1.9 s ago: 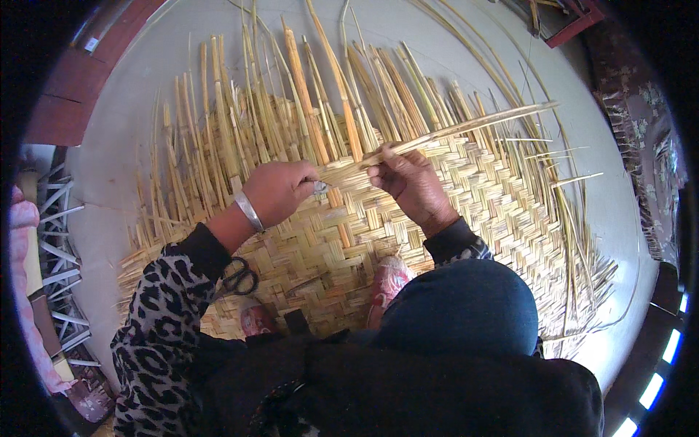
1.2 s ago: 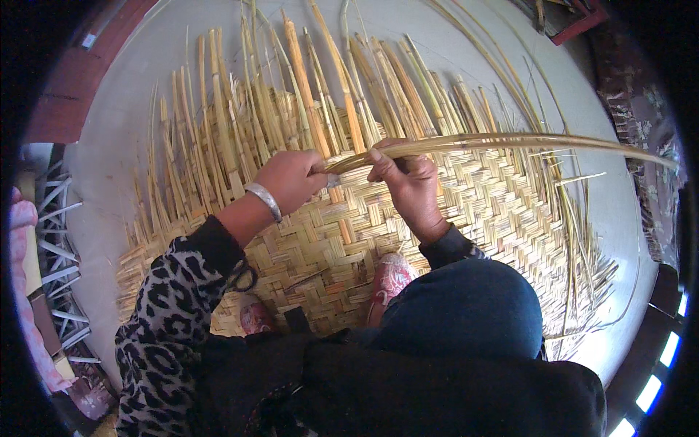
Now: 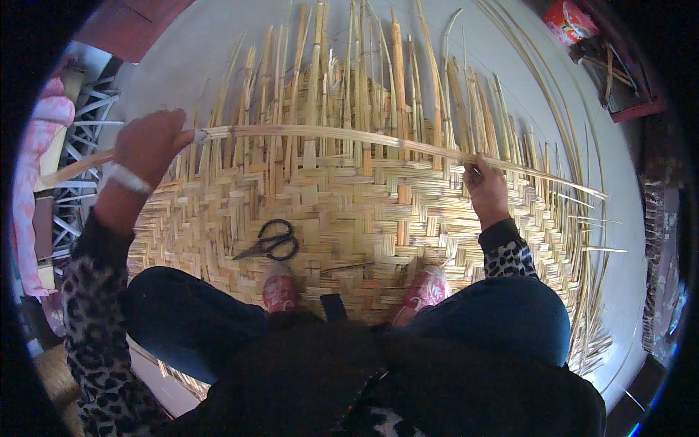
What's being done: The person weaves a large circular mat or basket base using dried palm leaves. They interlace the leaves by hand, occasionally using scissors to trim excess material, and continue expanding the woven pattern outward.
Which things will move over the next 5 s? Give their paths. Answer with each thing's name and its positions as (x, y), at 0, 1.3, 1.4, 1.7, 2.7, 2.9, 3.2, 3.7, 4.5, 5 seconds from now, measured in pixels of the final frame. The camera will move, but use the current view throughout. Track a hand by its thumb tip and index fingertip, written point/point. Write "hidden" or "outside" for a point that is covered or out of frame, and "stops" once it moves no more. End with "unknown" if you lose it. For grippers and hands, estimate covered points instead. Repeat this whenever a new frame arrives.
long flat dried palm leaf strip: (306, 131) (356, 131) (345, 125) (315, 101) (289, 79) (287, 78) (278, 78) (289, 87) (293, 89) (311, 89)
left hand: (188, 132)/(174, 129) (291, 156)/(287, 165) (284, 149)/(279, 154) (273, 133)/(270, 131) (278, 124)/(283, 124) (280, 126)/(283, 125) (276, 123)/(280, 120) (284, 123)/(289, 121) (291, 120)/(299, 120) (297, 125)/(307, 114)
right hand: (482, 158)/(478, 157) (453, 103)/(448, 102) (450, 108)/(448, 101) (455, 81)/(445, 80) (357, 118)/(362, 125) (358, 120)/(363, 125) (358, 117)/(363, 121) (352, 104)/(358, 111) (334, 75)/(322, 99) (321, 87)/(313, 96)

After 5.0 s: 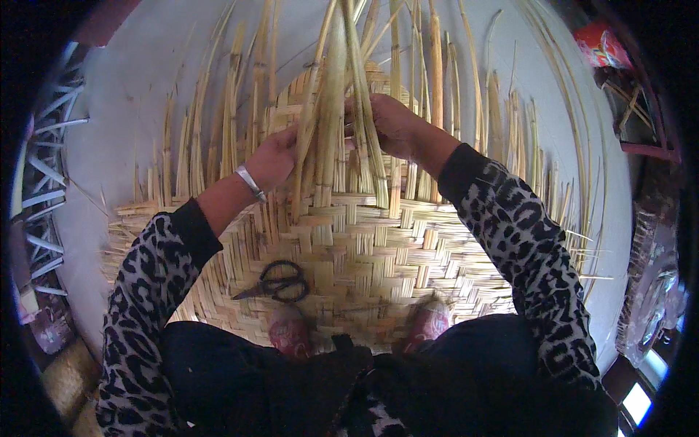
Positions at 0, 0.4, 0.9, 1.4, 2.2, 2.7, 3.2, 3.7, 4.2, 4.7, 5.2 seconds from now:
long flat dried palm leaf strip: (328, 98) (349, 105) (353, 170) (381, 177) (388, 179) (351, 189) (353, 188) (363, 190) (408, 193) (401, 174) (392, 166)
left hand: (307, 148)/(318, 130) (288, 162)/(300, 151) (271, 168)/(266, 170) (243, 184)/(242, 179) (249, 184)/(250, 171) (260, 190)/(250, 186) (295, 190)/(301, 168) (319, 208)/(333, 193) (400, 200)/(404, 182) (403, 181)/(392, 178) (398, 173)/(384, 174)
right hand: (345, 101)/(332, 111) (399, 81)/(386, 81) (429, 174)/(419, 173) (443, 181)/(431, 179) (471, 184)/(458, 183) (450, 193)/(445, 192) (449, 187)/(440, 185) (441, 192)/(431, 187) (475, 200)/(459, 193) (470, 144)/(471, 134) (445, 129)/(451, 131)

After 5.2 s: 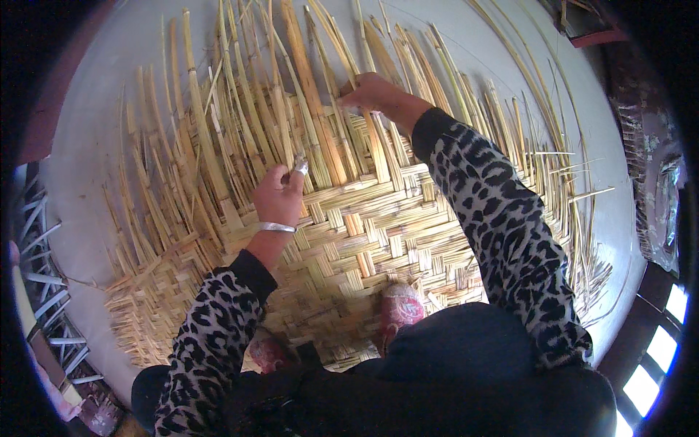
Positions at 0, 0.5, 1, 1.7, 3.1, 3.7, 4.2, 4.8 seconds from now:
long flat dried palm leaf strip: (292, 166) (310, 174) (325, 171) (327, 177) (404, 153) (412, 152) (416, 153) (387, 134)
left hand: (299, 171)/(288, 176) (307, 180)/(300, 177) (306, 180)/(302, 174) (305, 181)/(302, 172) (412, 157)/(400, 152) (413, 157)/(408, 156) (416, 157)/(402, 152) (399, 133)/(381, 140)
right hand: (336, 102)/(349, 100) (358, 96)/(348, 93) (416, 132)/(412, 122) (423, 149)/(418, 144) (453, 120)/(438, 114) (472, 138)/(457, 137) (472, 132)/(454, 132) (399, 121)/(394, 110)

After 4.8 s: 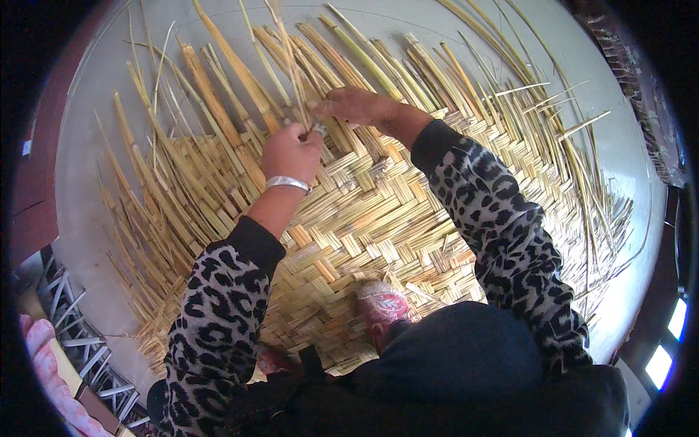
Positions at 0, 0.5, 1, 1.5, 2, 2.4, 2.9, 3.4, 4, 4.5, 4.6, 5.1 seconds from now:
long flat dried palm leaf strip: (306, 137) (305, 133) (322, 147) (313, 163) (315, 165) (360, 138) (368, 125) (350, 129) (362, 128) (364, 129) (364, 129) (359, 133)
left hand: (317, 131)/(304, 144) (315, 132)/(305, 144) (332, 149)/(327, 145) (309, 181)/(307, 156) (311, 188)/(319, 165) (372, 140)/(373, 122) (382, 123)/(371, 126) (360, 119)/(354, 129) (376, 124)/(368, 123) (391, 107)/(377, 103) (395, 99)/(383, 96) (368, 85)/(365, 92)
right hand: (318, 118)/(317, 106) (321, 110)/(323, 108) (364, 102)/(356, 95) (387, 118)/(383, 112) (397, 123)/(393, 116) (438, 110)/(433, 104) (412, 92)/(404, 88) (372, 100)/(385, 90) (391, 84)/(387, 87) (398, 79)/(396, 77) (397, 80)/(396, 76) (419, 98)/(423, 91)

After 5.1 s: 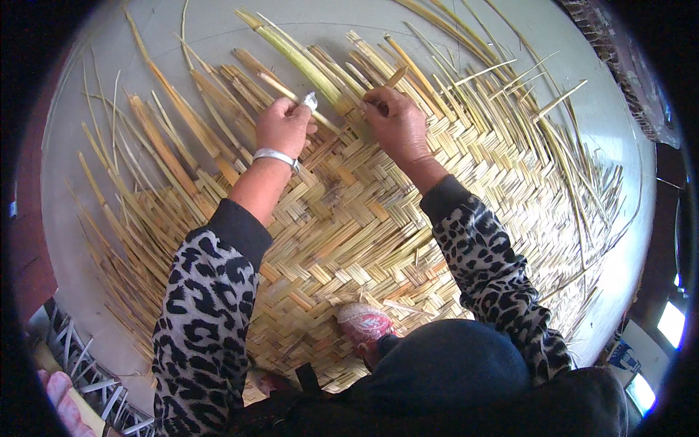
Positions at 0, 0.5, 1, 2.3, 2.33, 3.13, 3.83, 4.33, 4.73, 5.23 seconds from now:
long flat dried palm leaf strip: (309, 158) (311, 161) (307, 163) (321, 156) (322, 155) (320, 157) (308, 180) (251, 222) (251, 222) (231, 224)
left hand: (309, 106)/(308, 113) (331, 142)/(323, 140) (323, 142)/(319, 139) (382, 104)/(367, 102) (381, 103)/(366, 98) (366, 106)/(359, 99) (370, 156)/(372, 127) (288, 282)/(297, 267) (169, 324)/(175, 321) (164, 339)/(168, 333)
right hand: (367, 107)/(371, 98) (388, 102)/(384, 90) (388, 105)/(387, 98) (380, 59)/(377, 66) (381, 59)/(373, 69) (390, 69)/(380, 74) (379, 88)/(384, 78) (314, 212)/(294, 184) (323, 213)/(301, 182) (181, 310)/(177, 294)

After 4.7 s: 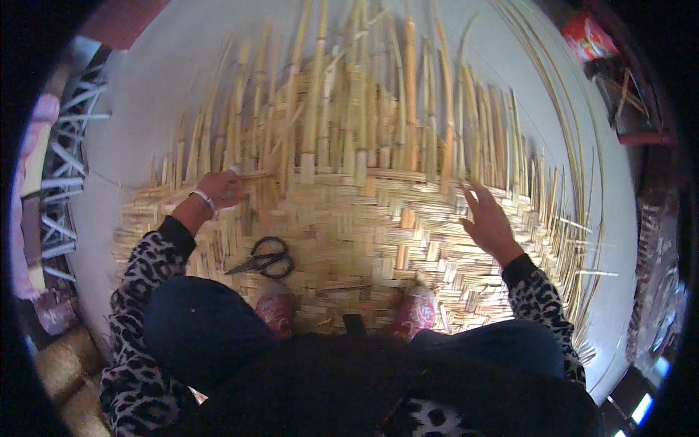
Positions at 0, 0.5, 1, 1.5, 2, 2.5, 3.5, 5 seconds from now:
long flat dried palm leaf strip: (333, 175) (321, 162) (301, 172) (321, 151) (334, 157) (328, 157) (313, 154) (282, 168)
left hand: (232, 172)/(237, 177) (200, 179)/(210, 179) (171, 161)/(181, 161) (241, 112)/(239, 109) (262, 134)/(254, 129) (252, 135)/(248, 136) (247, 141)/(254, 131) (173, 178)/(173, 172)
right hand: (463, 219)/(469, 191) (315, 172)/(315, 158) (261, 181)/(266, 171) (258, 169)/(269, 163) (266, 170)/(276, 168) (262, 168)/(268, 161) (262, 168)/(264, 156) (256, 179)/(252, 172)

